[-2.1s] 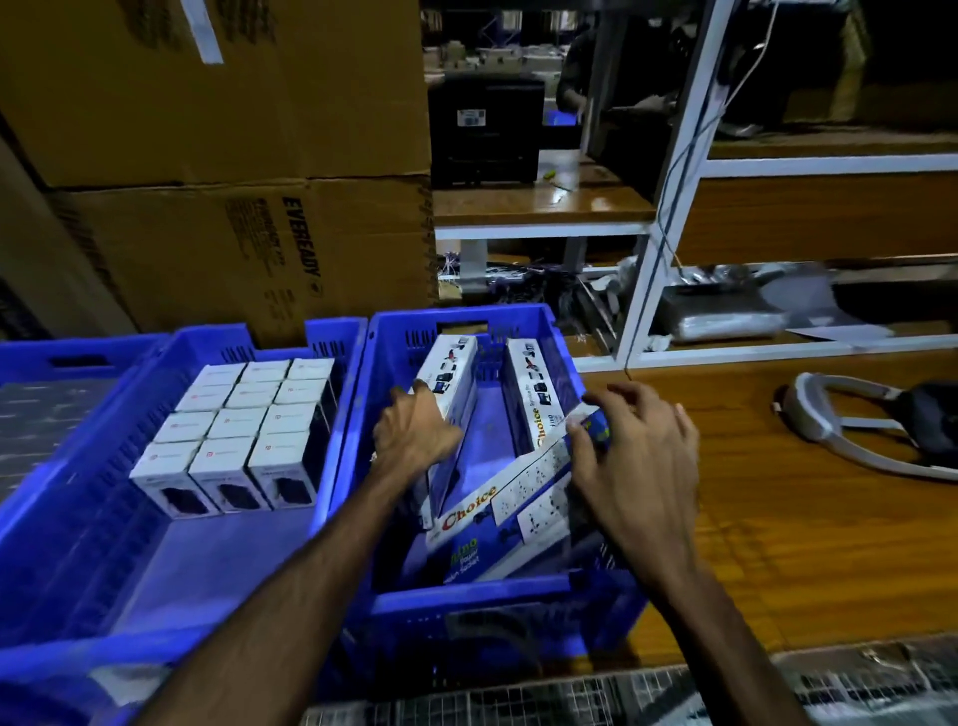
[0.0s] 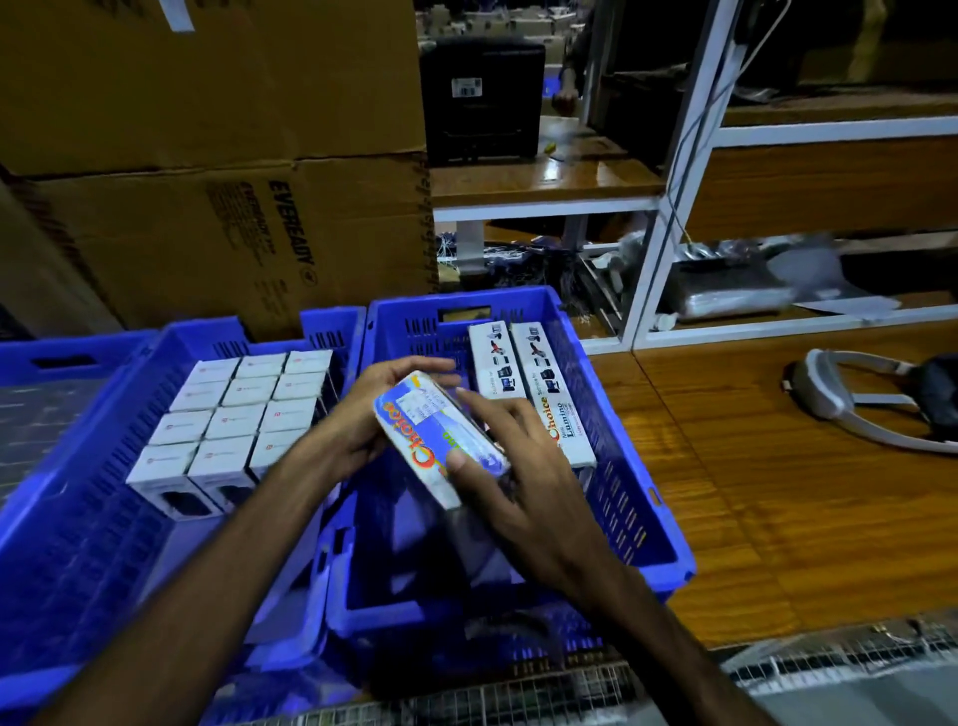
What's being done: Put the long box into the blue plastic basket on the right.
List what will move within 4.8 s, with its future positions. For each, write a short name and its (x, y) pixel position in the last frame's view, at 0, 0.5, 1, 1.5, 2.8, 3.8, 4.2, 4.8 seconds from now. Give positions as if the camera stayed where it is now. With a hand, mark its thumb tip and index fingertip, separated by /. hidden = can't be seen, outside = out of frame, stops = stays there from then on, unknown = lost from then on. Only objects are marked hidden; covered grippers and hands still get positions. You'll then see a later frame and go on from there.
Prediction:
long white and blue Choice box: (449, 464) (455, 467) (424, 414) (420, 368) (418, 348) (447, 407) (464, 407) (465, 409)
left hand: (433, 386)/(452, 370) (444, 466)/(439, 418) (373, 380)/(383, 356) (363, 317)/(376, 300) (380, 360)/(421, 369) (430, 372)/(456, 391) (451, 384)/(472, 402) (457, 375)/(470, 396)
right hand: (452, 447)/(458, 394) (539, 390)/(507, 422) (477, 488)/(488, 411) (488, 419)/(465, 393) (400, 418)/(469, 342) (558, 393)/(585, 362) (580, 410)/(594, 356) (587, 410)/(601, 354)

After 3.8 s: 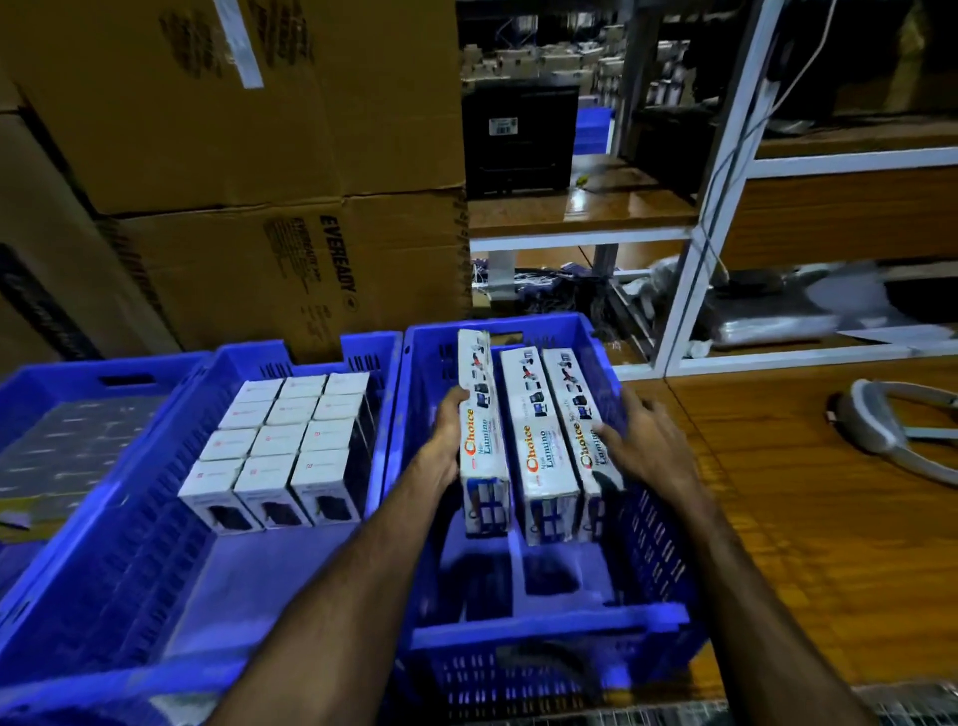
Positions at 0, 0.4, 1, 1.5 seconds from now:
left hand: (465, 396)/(490, 416) (484, 409)/(504, 426) (490, 400)/(501, 420) (488, 394)/(500, 417)
right hand: (591, 420)/(619, 389) (614, 438)/(627, 383) (621, 438)/(635, 382) (607, 429)/(622, 397)

